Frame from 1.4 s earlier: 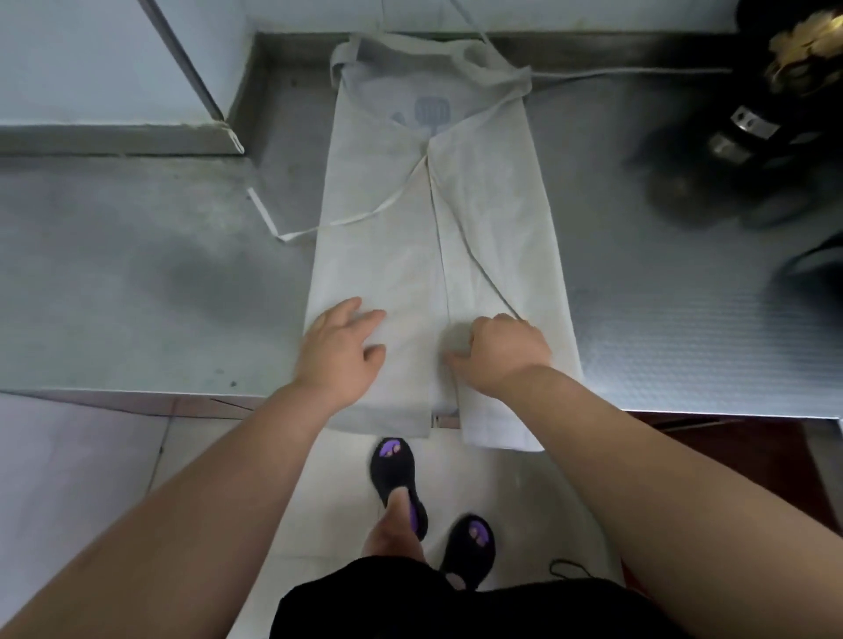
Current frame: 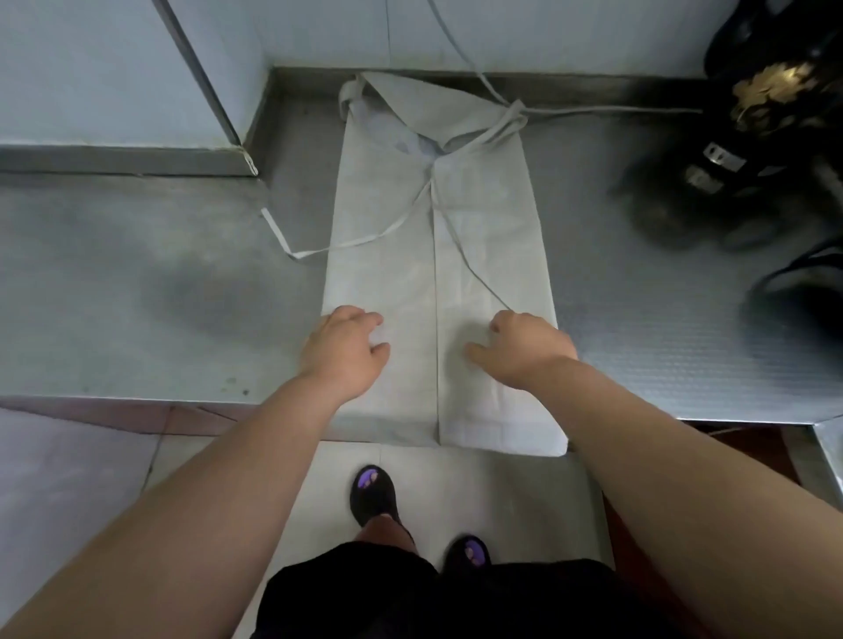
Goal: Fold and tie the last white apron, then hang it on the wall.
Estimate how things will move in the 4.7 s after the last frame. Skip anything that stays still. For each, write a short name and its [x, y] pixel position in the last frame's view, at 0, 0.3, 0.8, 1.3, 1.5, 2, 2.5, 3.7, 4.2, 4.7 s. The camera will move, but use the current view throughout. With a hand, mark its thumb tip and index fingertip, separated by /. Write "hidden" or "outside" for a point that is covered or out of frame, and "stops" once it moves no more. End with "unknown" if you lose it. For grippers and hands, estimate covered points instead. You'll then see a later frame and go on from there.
white apron: [437, 264] [433, 252] [430, 231] [432, 214] [435, 221] [435, 221] [436, 235] [436, 237] [427, 240] [427, 252]
left hand: [383, 337]/[379, 310] [374, 246]/[374, 228] [413, 186]/[408, 188] [412, 167]/[441, 148] [431, 171]/[440, 157] [302, 141]/[286, 132] [324, 179]/[295, 176] [397, 275]/[389, 274] [390, 359]/[369, 316] [389, 405]/[402, 393]
right hand: [469, 340]/[494, 327] [456, 221]/[473, 214] [450, 176]/[452, 189] [431, 162]/[435, 139] [437, 160]/[434, 159] [527, 128]/[558, 147] [449, 196]/[458, 183] [461, 282]/[475, 256] [481, 351]/[503, 322] [452, 394]/[446, 372]

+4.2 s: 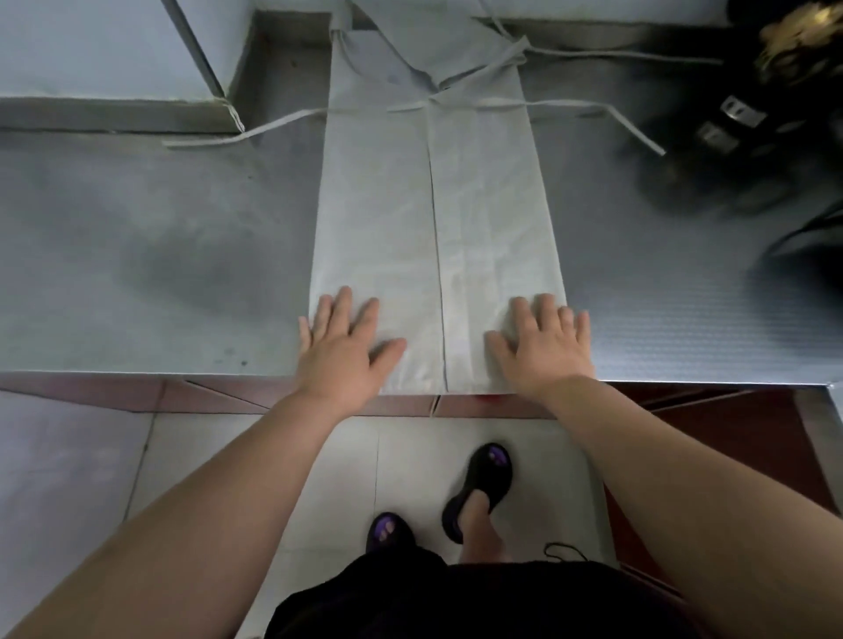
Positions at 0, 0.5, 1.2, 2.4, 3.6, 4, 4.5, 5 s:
white apron: [435, 211] [436, 223] [434, 217] [434, 187] [437, 203] [438, 200] [438, 190] [439, 183]
left hand: [398, 337]/[374, 292] [398, 386]/[410, 373] [392, 352]/[404, 353] [402, 308]/[424, 291] [319, 311]/[314, 327] [326, 316]/[321, 299] [347, 315]/[371, 304] [329, 270]/[315, 276]
right hand: [493, 329]/[514, 298] [464, 374]/[456, 351] [471, 351]/[481, 361] [521, 294]/[533, 268] [564, 314]/[569, 295] [531, 331]/[516, 313] [508, 318]/[516, 315] [552, 269]/[567, 261]

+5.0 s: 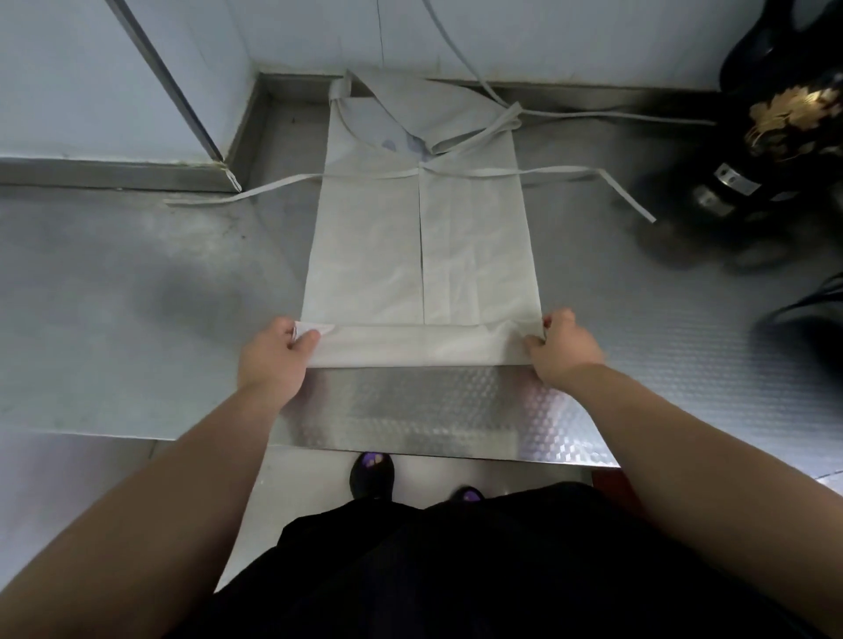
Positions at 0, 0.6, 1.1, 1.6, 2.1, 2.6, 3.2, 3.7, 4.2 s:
white apron: [421, 244] [417, 230] [417, 215] [417, 208] [419, 193] [419, 189] [410, 231] [400, 242] [401, 254]
left hand: [310, 329]/[298, 333] [351, 359]/[341, 324] [315, 288]/[315, 292] [348, 313]/[337, 289] [317, 257]/[313, 256] [351, 286]/[337, 259] [311, 287]/[305, 301] [332, 340]/[319, 301] [304, 292]/[306, 277]
right hand: [529, 335]/[546, 325] [496, 352]/[505, 315] [515, 302]/[538, 290] [486, 318]/[494, 274] [510, 259]/[534, 248] [479, 285]/[490, 255] [499, 302]/[513, 292] [473, 332]/[487, 292] [483, 296]/[507, 274]

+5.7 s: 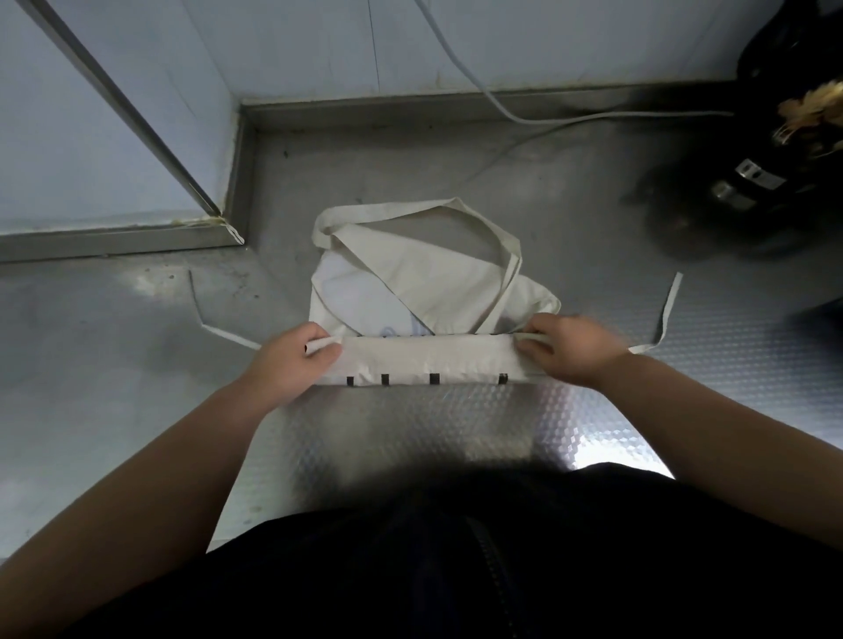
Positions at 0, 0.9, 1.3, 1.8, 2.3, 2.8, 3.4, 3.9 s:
white apron: [429, 316] [428, 304] [428, 297] [430, 298] [437, 291] [433, 288] [435, 285] [444, 281]
left hand: [339, 342]/[331, 350] [374, 351]/[363, 339] [327, 282]/[313, 263] [327, 268]/[325, 265] [320, 274]/[316, 273] [315, 266]/[313, 257] [399, 391]/[385, 338] [361, 324]/[374, 322]
right hand: [518, 336]/[527, 336] [514, 218]/[513, 211] [500, 238]/[501, 222] [530, 265]/[536, 259] [532, 254]/[528, 257] [525, 269]/[516, 259] [483, 363]/[486, 319] [500, 357]/[498, 323]

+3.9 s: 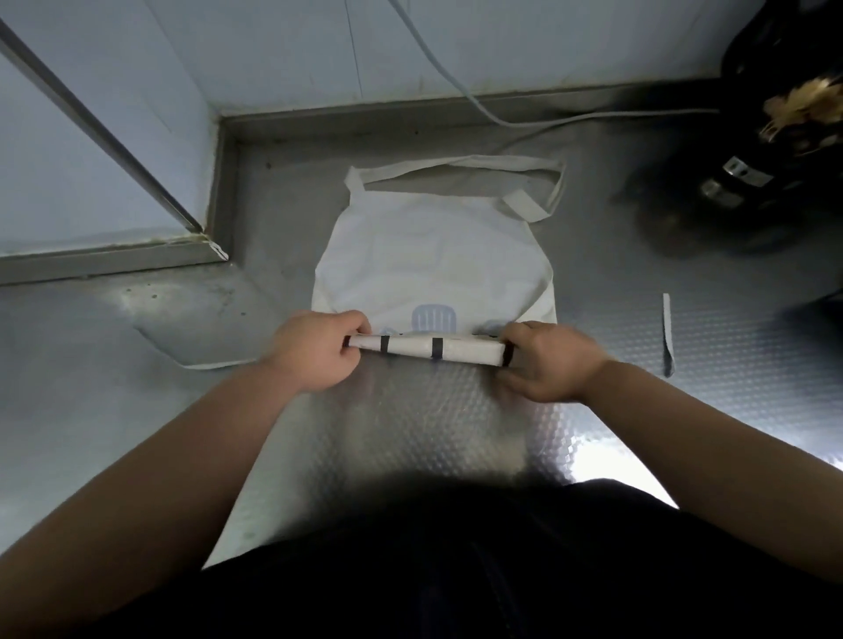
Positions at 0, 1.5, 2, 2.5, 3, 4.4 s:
white apron: [435, 290] [451, 317] [456, 324] [456, 338] [449, 337] [494, 338]
left hand: [352, 336]/[365, 333] [407, 381]/[399, 323] [399, 318]/[404, 301] [414, 395]/[410, 313] [391, 314]/[381, 303] [431, 357]/[421, 348]
right hand: [494, 366]/[491, 330] [488, 371]/[494, 333] [478, 337]/[500, 333] [492, 369]/[510, 326] [523, 327]/[512, 316] [550, 323]/[567, 345]

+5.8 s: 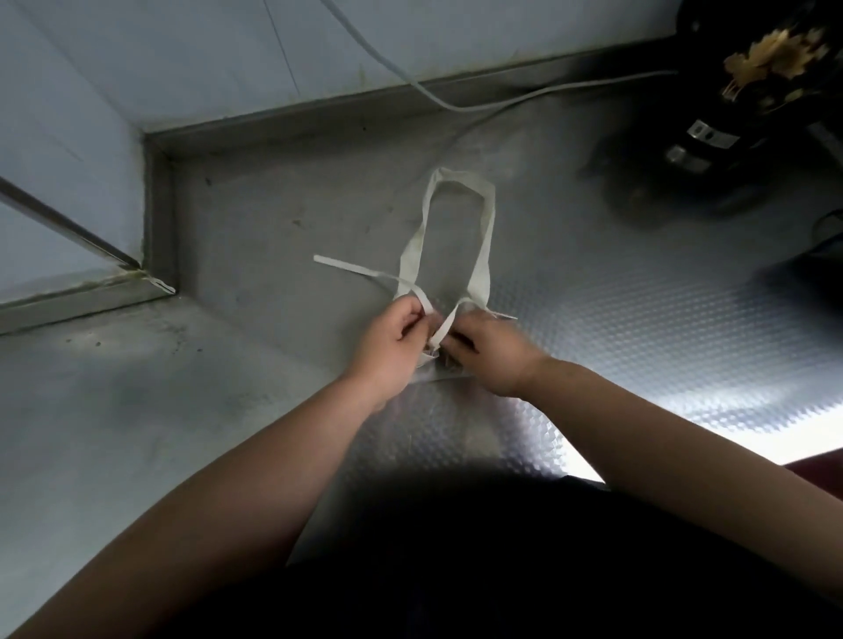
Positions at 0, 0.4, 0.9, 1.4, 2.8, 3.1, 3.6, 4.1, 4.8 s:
white apron: [441, 343] [446, 347] [442, 349] [439, 351] [451, 354] [451, 354] [445, 354] [443, 363] [443, 371]
left hand: [434, 315]/[437, 327] [437, 327]/[449, 328] [428, 319]/[442, 331] [432, 327]/[440, 314] [407, 360]/[409, 349] [394, 348]/[401, 345] [370, 358]/[368, 375] [385, 402]/[393, 370] [377, 348]/[381, 378]
right hand: [443, 332]/[445, 342] [443, 323]/[462, 347] [416, 327]/[439, 350] [435, 326]/[434, 340] [478, 333]/[493, 344] [478, 332]/[491, 346] [498, 325]/[540, 316] [502, 381]/[493, 363] [489, 381]/[502, 368]

